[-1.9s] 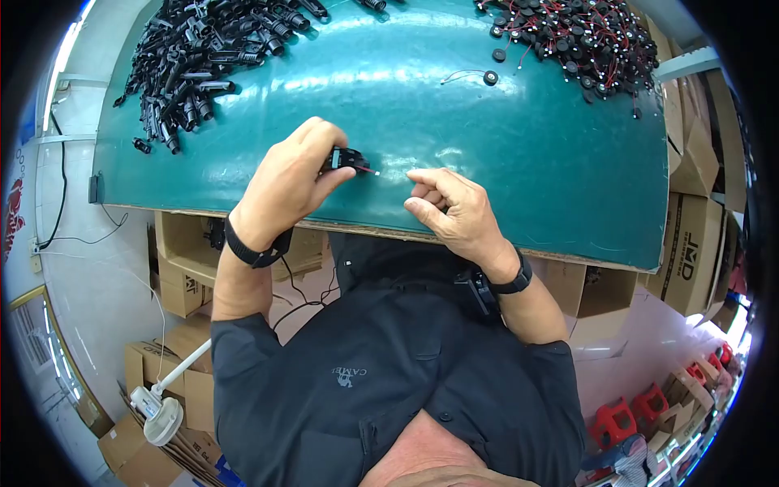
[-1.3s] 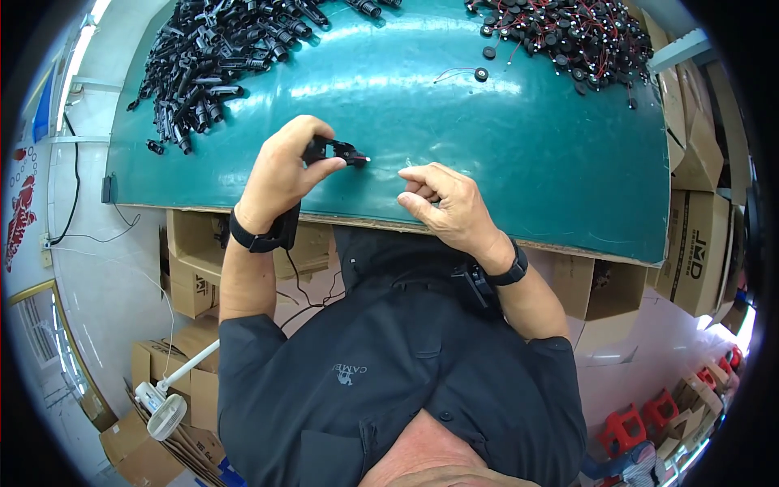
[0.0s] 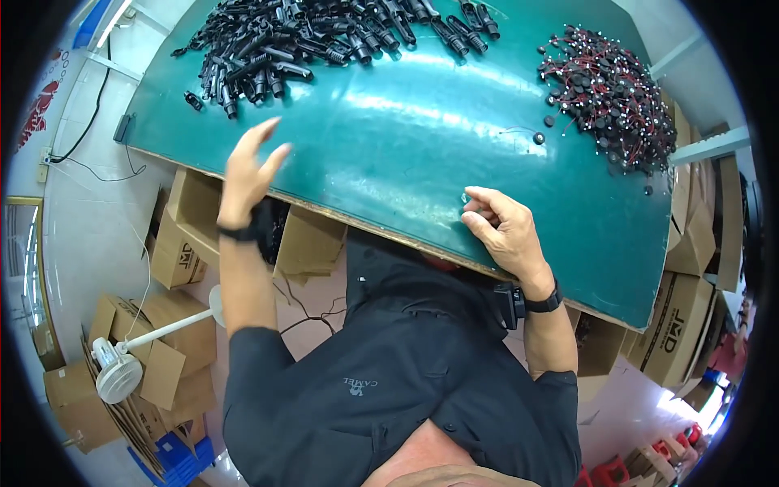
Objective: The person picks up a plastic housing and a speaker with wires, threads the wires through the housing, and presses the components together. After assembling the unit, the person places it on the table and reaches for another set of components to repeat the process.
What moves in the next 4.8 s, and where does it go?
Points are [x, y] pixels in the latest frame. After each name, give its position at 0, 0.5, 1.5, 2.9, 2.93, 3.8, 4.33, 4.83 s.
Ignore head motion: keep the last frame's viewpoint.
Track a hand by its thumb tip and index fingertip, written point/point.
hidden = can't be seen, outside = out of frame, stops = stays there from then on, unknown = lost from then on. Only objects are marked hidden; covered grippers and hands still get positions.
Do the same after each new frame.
black plastic housing: hidden [366, 63] [397, 144] [402, 169] [405, 173] [420, 204] [435, 210] [441, 215]
small round speaker with wires: [538, 138] [538, 138] [518, 185] [536, 187] [540, 191] [466, 233] [483, 215] [475, 217]
left hand: [288, 148]/[276, 121] [384, 98]/[377, 86] [377, 163]/[389, 138] [400, 189]/[401, 156] [403, 192]/[404, 159] [420, 211]/[421, 183] [420, 220]/[434, 193] [420, 228]/[441, 197]
right hand: [466, 217]/[467, 191] [525, 167]/[532, 149] [506, 183]/[510, 176] [526, 190]/[532, 179] [527, 195]/[535, 182] [440, 245]/[470, 222] [460, 224]/[482, 207] [464, 223]/[477, 206]

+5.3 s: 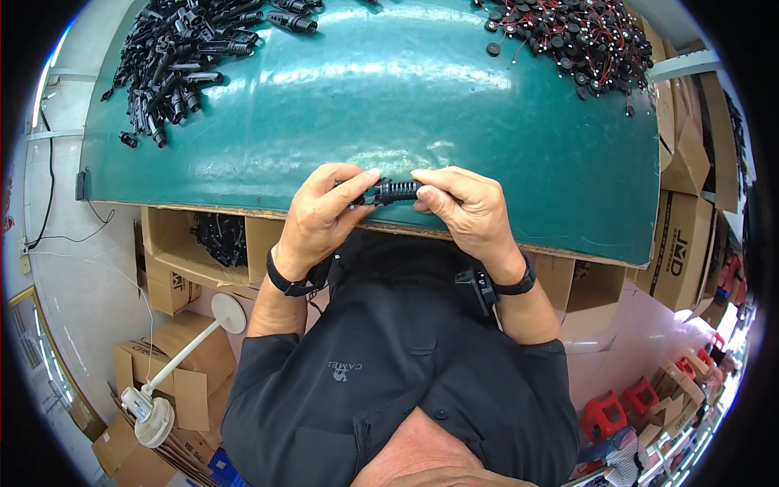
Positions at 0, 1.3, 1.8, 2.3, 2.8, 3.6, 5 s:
black plastic housing: [385, 192] [302, 151] [338, 155] [218, 218] hidden hidden hidden
black plastic housing: [292, 22] [292, 22] [292, 22] [292, 22] [292, 22] [330, 112] [339, 162]
left hand: [365, 210]/[377, 173] [297, 165]/[302, 136] [322, 164]/[329, 142] [230, 232]/[216, 217] [254, 126]/[239, 93] [331, 131]/[331, 98] [337, 182]/[336, 145]
right hand: [418, 191]/[415, 174] [406, 199]/[407, 166] [406, 207]/[405, 175] [415, 202]/[411, 175] [419, 198]/[413, 173] [486, 66]/[490, 53] [431, 171]/[429, 147]

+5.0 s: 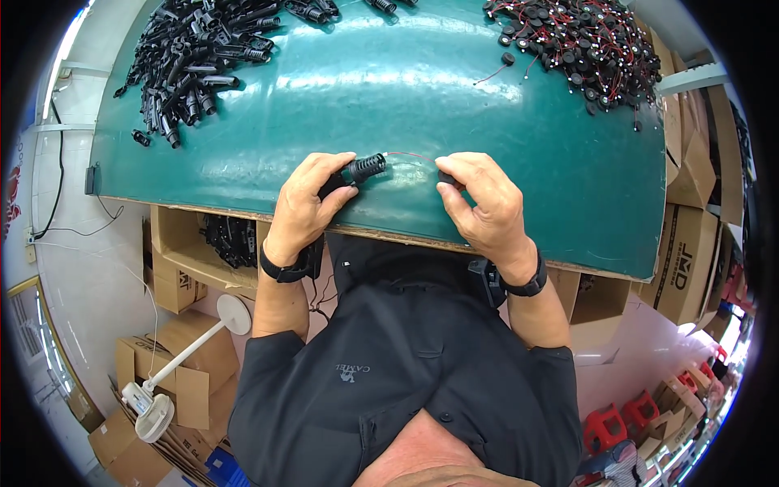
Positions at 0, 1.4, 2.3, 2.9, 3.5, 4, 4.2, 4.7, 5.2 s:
black plastic housing: [354, 173] [343, 192] [366, 199] [366, 208] [368, 216] [370, 220] [366, 216] [349, 161] [348, 157]
small round speaker with wires: [448, 178] [384, 204] [404, 192] [406, 201] [410, 210] [409, 215] [407, 214] hidden hidden
left hand: [350, 192]/[351, 155] [344, 209]/[342, 171] [358, 223]/[363, 181] [364, 229]/[363, 192] [369, 240]/[370, 199] [368, 242]/[371, 202] [363, 238]/[370, 198] [325, 176]/[336, 153] [326, 171]/[334, 153]
right hand: [444, 185]/[442, 162] [396, 228]/[383, 206] [401, 206]/[399, 180] [409, 211]/[403, 190] [413, 217]/[409, 201] [411, 225]/[408, 209] [408, 225]/[404, 204] stops

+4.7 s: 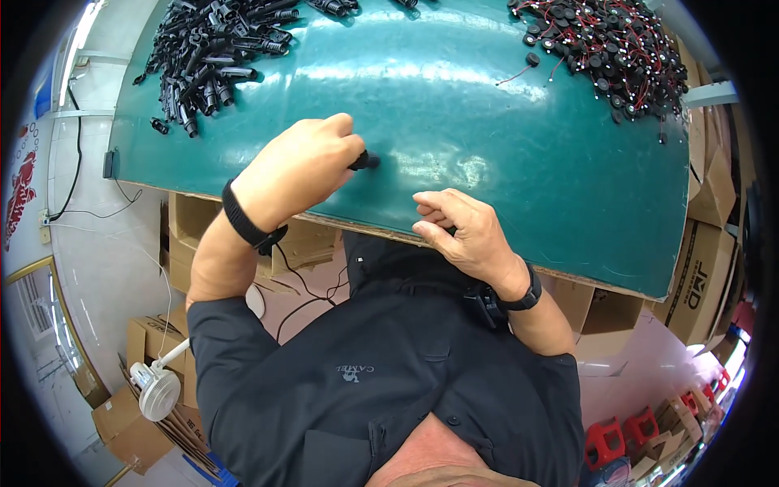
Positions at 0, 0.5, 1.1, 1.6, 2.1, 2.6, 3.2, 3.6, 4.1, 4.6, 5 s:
black plastic housing: [363, 159] [360, 156] [351, 164] [266, 191] hidden hidden hidden hidden hidden hidden hidden
black plastic housing: [237, 73] [237, 73] [237, 73] [237, 73] [237, 73] [253, 87] [332, 124] [337, 122] [364, 160] [373, 181] [366, 191]
small round speaker with wires: [532, 60] [532, 60] [532, 60] [532, 60] [532, 60] [532, 60] [532, 101] [521, 125] [493, 140] [488, 146] [432, 240]
left hand: [339, 172]/[351, 150] [341, 168]/[349, 150] [329, 165]/[335, 147] [263, 213]/[256, 187] [238, 113]/[227, 89] [288, 112]/[282, 104] [319, 133]/[319, 104] [324, 144]/[326, 106] [355, 187]/[359, 145] [369, 202]/[367, 165] [374, 200]/[365, 169]
right hand: [419, 228]/[416, 201] [417, 226]/[417, 200] [418, 221]/[416, 197] [424, 220]/[421, 197] [430, 209]/[427, 186] [530, 82]/[537, 62] [526, 100]/[533, 93] [511, 124]/[511, 116] [490, 135]/[484, 121] [476, 155]/[489, 130] [420, 234]/[441, 231]

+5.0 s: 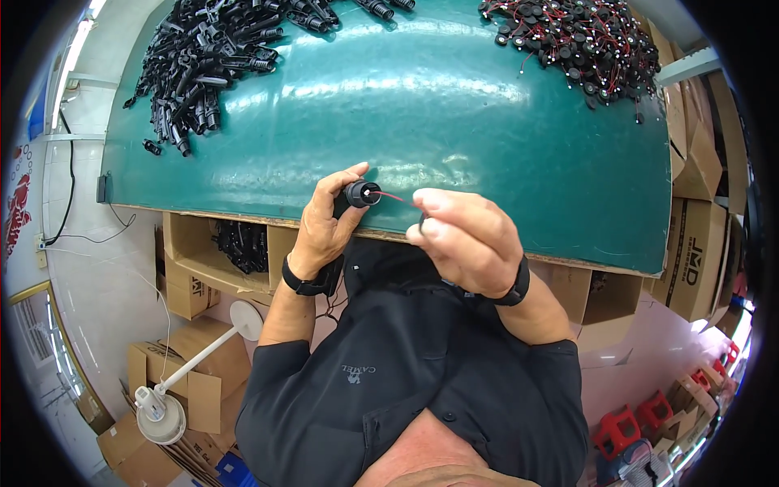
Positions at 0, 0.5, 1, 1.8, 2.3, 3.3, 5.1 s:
black plastic housing: [358, 195] [363, 197] [368, 195] [375, 197] [375, 205] [373, 215] [349, 189]
small round speaker with wires: [424, 223] [400, 217] [402, 198] [416, 187] [415, 198] [417, 211] hidden
left hand: [366, 204]/[355, 175] [368, 206]/[355, 178] [369, 209]/[360, 179] [367, 216]/[364, 183] [363, 223]/[363, 189] [365, 233]/[365, 197] [334, 206]/[333, 170]
right hand: [412, 226]/[431, 218] [399, 233]/[400, 226] [399, 207]/[407, 189] [415, 200]/[421, 179] [416, 209]/[418, 191] [418, 226]/[417, 201] [430, 204]/[427, 183]

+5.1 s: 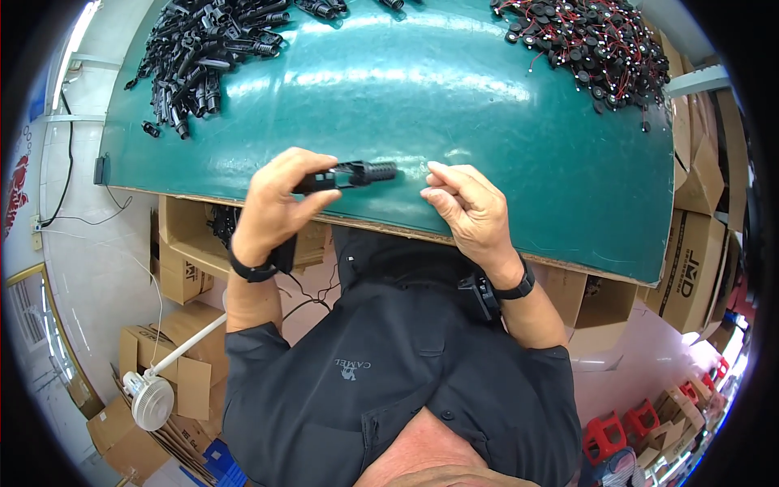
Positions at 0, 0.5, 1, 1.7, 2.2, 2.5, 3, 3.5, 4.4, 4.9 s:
black plastic housing: [347, 177] [344, 146] [334, 151] hidden hidden hidden hidden hidden hidden hidden
black plastic housing: hidden hidden hidden [182, 118] [234, 134] [305, 146] [318, 151] [318, 150] [330, 157] [339, 159]
small round speaker with wires: hidden hidden hidden hidden hidden hidden [511, 53] [515, 86] [460, 140] [463, 137]
left hand: [331, 195]/[331, 157] [339, 161]/[343, 134] [331, 166]/[333, 138] [207, 149]/[192, 139] [232, 157]/[228, 138] [273, 151]/[290, 136] [300, 154]/[307, 143] [332, 170]/[321, 133] [323, 177]/[324, 142] [341, 179]/[333, 144]
right hand: [428, 197]/[427, 176] [419, 208]/[417, 187] [416, 209]/[413, 187] [427, 204]/[423, 185] [436, 193]/[431, 174] [460, 117]/[462, 98] [502, 54]/[513, 46] [514, 84]/[513, 75] [456, 147]/[456, 133] [454, 145]/[453, 130]

